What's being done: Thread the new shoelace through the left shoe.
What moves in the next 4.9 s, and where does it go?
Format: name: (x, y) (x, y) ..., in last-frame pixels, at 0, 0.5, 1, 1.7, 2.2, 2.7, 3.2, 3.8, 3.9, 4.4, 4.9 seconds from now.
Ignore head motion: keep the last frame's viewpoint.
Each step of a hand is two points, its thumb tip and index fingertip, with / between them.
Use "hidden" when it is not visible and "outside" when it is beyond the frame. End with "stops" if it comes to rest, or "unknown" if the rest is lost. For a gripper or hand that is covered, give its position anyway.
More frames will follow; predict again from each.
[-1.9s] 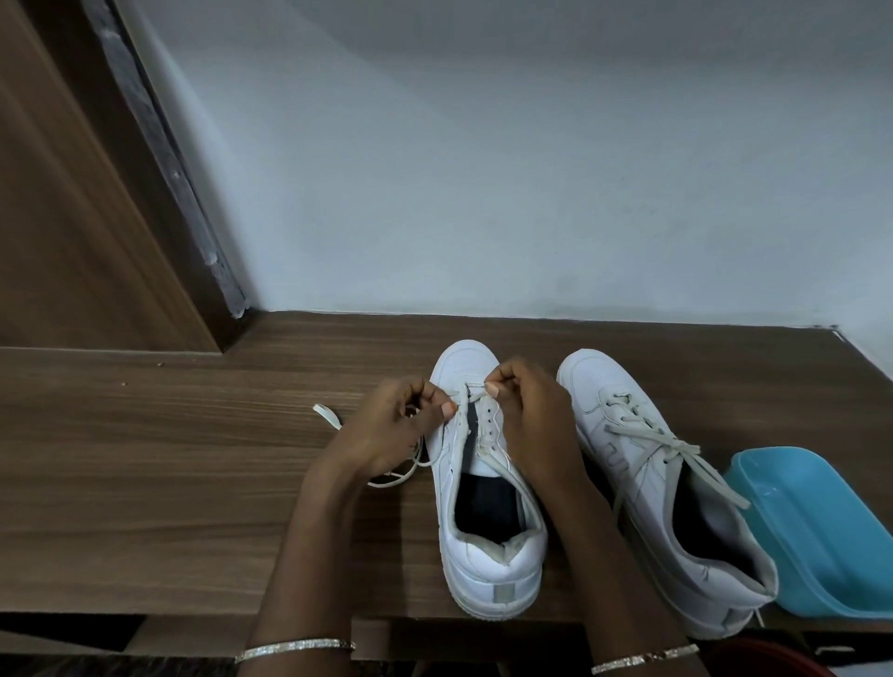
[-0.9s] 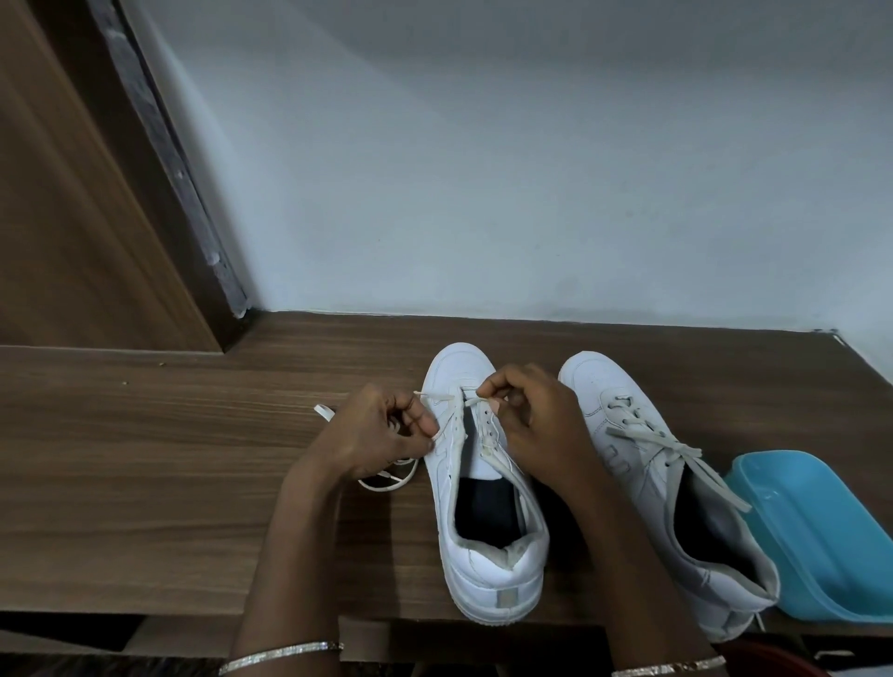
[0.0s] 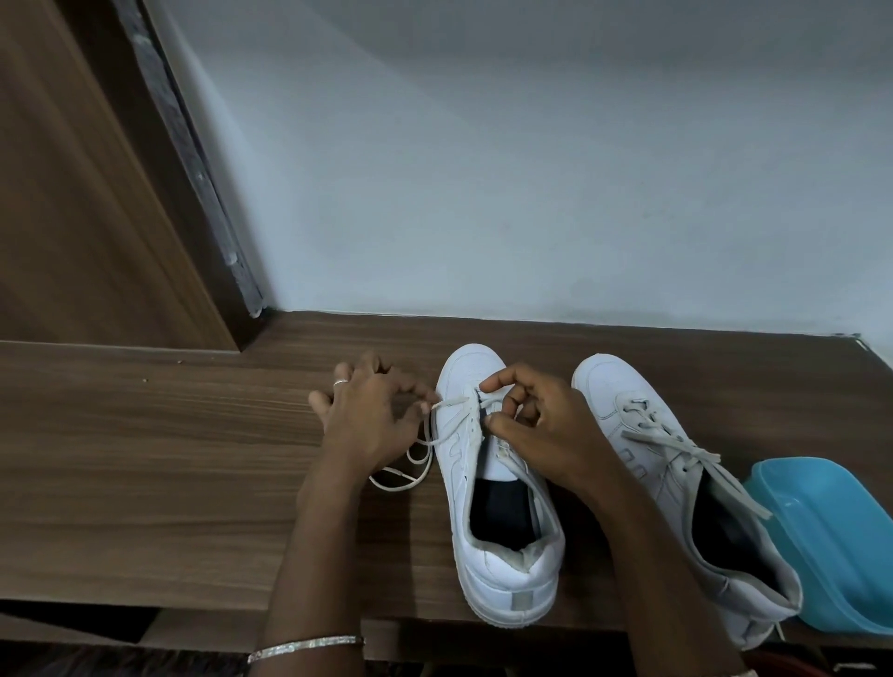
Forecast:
white shoelace: (426, 440) (434, 422) (440, 399) (472, 398) (488, 384) (448, 406) (419, 406) (481, 393) (473, 394) (489, 402) (499, 404)
left hand: (428, 398)/(433, 393) (444, 354)/(455, 381) (452, 362)/(449, 346) (386, 394)/(371, 390) (487, 358)/(497, 346) (434, 353)/(438, 358) (386, 367)/(390, 325) (485, 377)/(489, 381) (474, 370)/(475, 373) (488, 391)/(485, 397) (496, 396)/(491, 403)
right hand: (496, 420)/(483, 395) (475, 380)/(474, 388) (427, 415)/(439, 413) (664, 320)/(662, 351) (506, 357)/(497, 385) (523, 350)/(518, 394) (541, 365)/(529, 372) (508, 360)/(507, 377) (501, 376)/(508, 381) (492, 415)/(507, 415) (522, 410)/(518, 415)

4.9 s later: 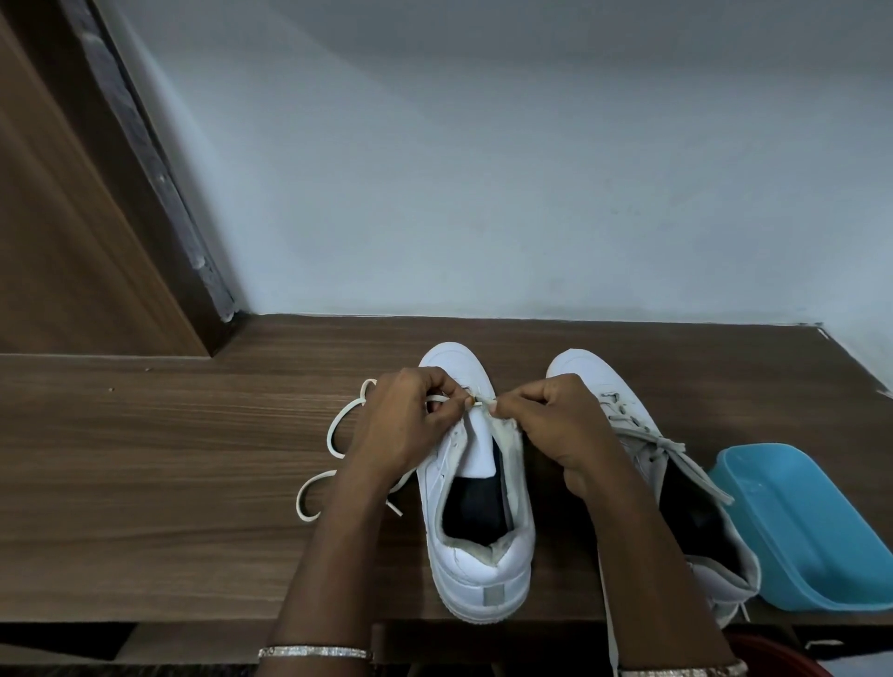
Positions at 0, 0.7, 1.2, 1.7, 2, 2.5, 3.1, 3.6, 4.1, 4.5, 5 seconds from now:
left hand: (468, 394)/(464, 402) (476, 400)/(473, 402) (489, 407)/(460, 379) (446, 434)/(395, 365) (418, 443)/(394, 419) (435, 451)/(399, 382) (405, 415)/(395, 397) (402, 420)/(389, 410) (423, 396)/(420, 416) (436, 421)/(430, 431) (432, 391)/(432, 407)
right hand: (494, 407)/(489, 412) (496, 391)/(490, 408) (506, 388)/(500, 391) (565, 340)/(561, 346) (486, 412)/(479, 410) (581, 335)/(579, 338) (481, 410)/(480, 413) (623, 341)/(623, 350) (481, 408)/(483, 412) (550, 375)/(544, 395) (484, 402)/(489, 409)

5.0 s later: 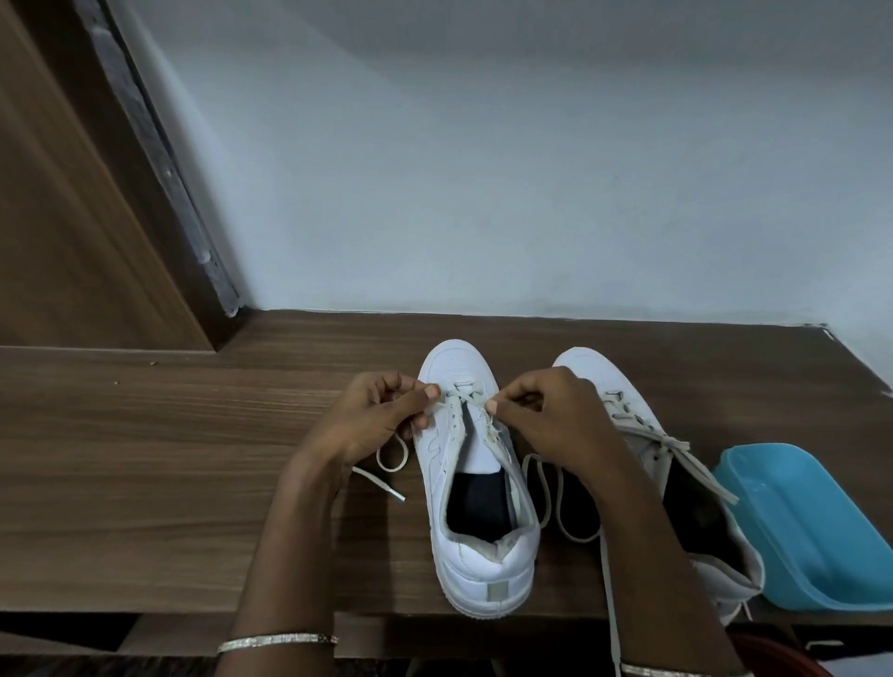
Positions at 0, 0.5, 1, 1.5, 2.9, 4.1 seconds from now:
white shoelace: (472, 398) (469, 399) (431, 385) (416, 406) (490, 385) (476, 389)
left hand: (436, 388)/(436, 404) (437, 394)/(441, 410) (429, 358)/(441, 329) (412, 347)/(419, 321) (472, 362)/(470, 370) (480, 349)/(486, 372)
right hand: (488, 399)/(493, 406) (502, 398)/(507, 409) (440, 383)/(440, 394) (428, 387)/(437, 384) (494, 370)/(481, 407) (475, 352)/(483, 405)

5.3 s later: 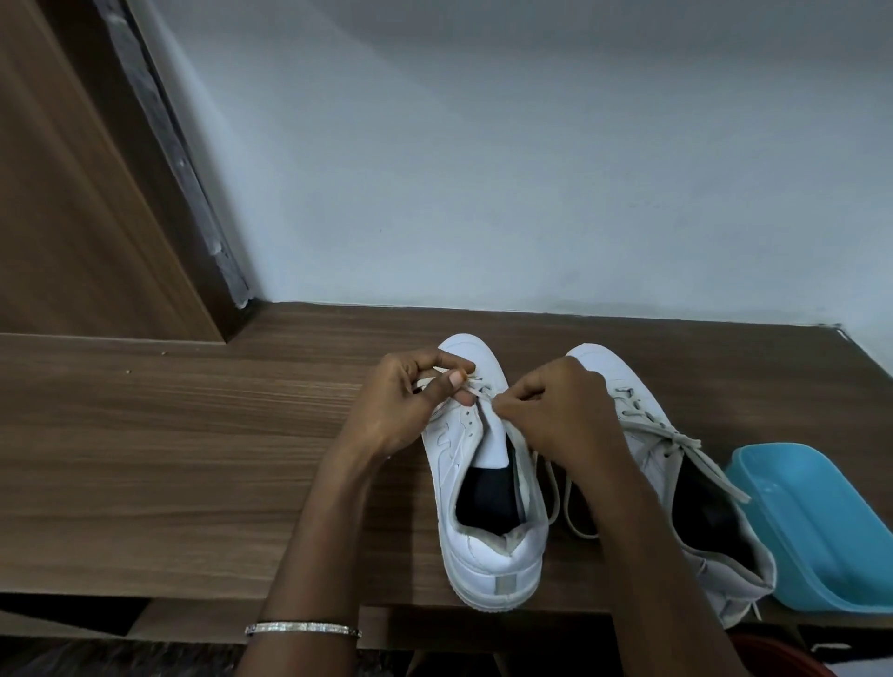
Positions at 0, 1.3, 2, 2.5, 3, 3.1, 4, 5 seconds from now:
white shoelace: (477, 392) (506, 406) (521, 409) (515, 405) (542, 410) (541, 416) (552, 405) (529, 426)
left hand: (461, 371)/(472, 367) (498, 399)/(493, 394) (441, 417)/(427, 361) (456, 446)/(437, 367) (495, 479)/(489, 375) (497, 480)/(489, 376) (497, 472)/(486, 371) (477, 405)/(469, 387)
right hand: (499, 401)/(501, 413) (510, 406)/(510, 408) (597, 341)/(593, 350) (524, 387)/(519, 396) (635, 333)/(635, 350) (604, 354)/(593, 365) (602, 345)/(600, 367) (539, 400)/(528, 392)

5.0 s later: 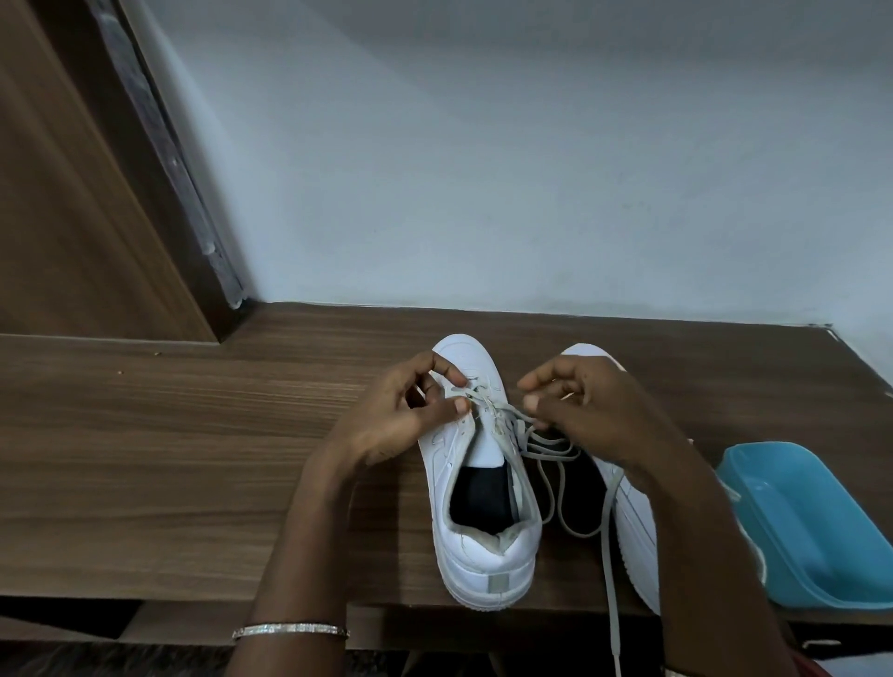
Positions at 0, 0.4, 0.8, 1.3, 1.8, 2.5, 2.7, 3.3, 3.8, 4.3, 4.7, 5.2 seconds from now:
white shoelace: (523, 426) (515, 415) (536, 440) (524, 435) (531, 344) (543, 403) (527, 415) (522, 396) (513, 398) (477, 383) (475, 391) (472, 392)
left hand: (471, 405)/(463, 387) (458, 391)/(457, 382) (478, 378)/(485, 373) (503, 385)/(507, 367) (437, 353)/(435, 371) (438, 349)/(440, 322) (503, 371)/(506, 355) (471, 367)/(456, 347) (492, 432)/(452, 425) (445, 437)/(449, 422) stops
right hand: (533, 399)/(522, 392) (520, 440)/(533, 445) (543, 396)/(542, 406) (528, 384)/(521, 388) (643, 328)/(637, 320) (588, 336)/(569, 322) (518, 355)/(494, 348) (549, 351)/(535, 390) (518, 348)/(500, 364) (478, 390)/(483, 382) (485, 395)/(486, 399) (465, 406)/(474, 410)

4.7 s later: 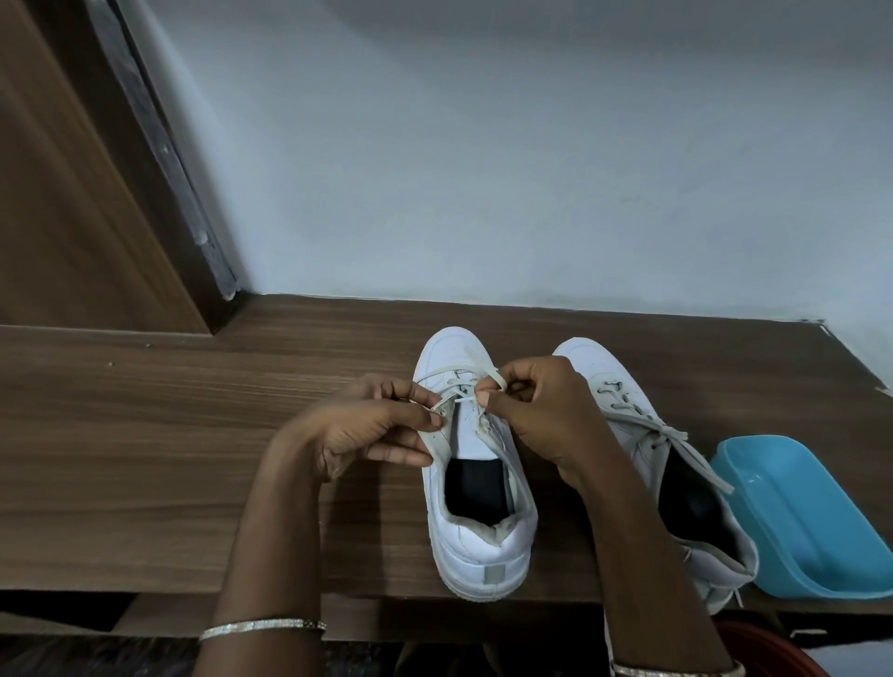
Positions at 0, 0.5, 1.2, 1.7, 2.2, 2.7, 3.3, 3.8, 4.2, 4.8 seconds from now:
white shoelace: (472, 384) (469, 385) (464, 382) (464, 379) (415, 379) (416, 395) (381, 407) (387, 366) (385, 411) (389, 398)
left hand: (440, 430)/(445, 413) (437, 426)/(446, 413) (441, 424)/(448, 416) (438, 408)/(441, 406) (351, 339)/(366, 341) (417, 414)/(401, 419) (320, 316)/(306, 352) (367, 336)/(364, 373) (384, 341)/(367, 359) (373, 358)/(358, 386)
right hand: (481, 388)/(482, 392) (461, 399)/(471, 403) (467, 391)/(472, 400) (458, 393)/(463, 400) (450, 409)/(464, 384) (453, 411)/(480, 376) (451, 416)/(489, 375) (451, 415)/(482, 384) stops

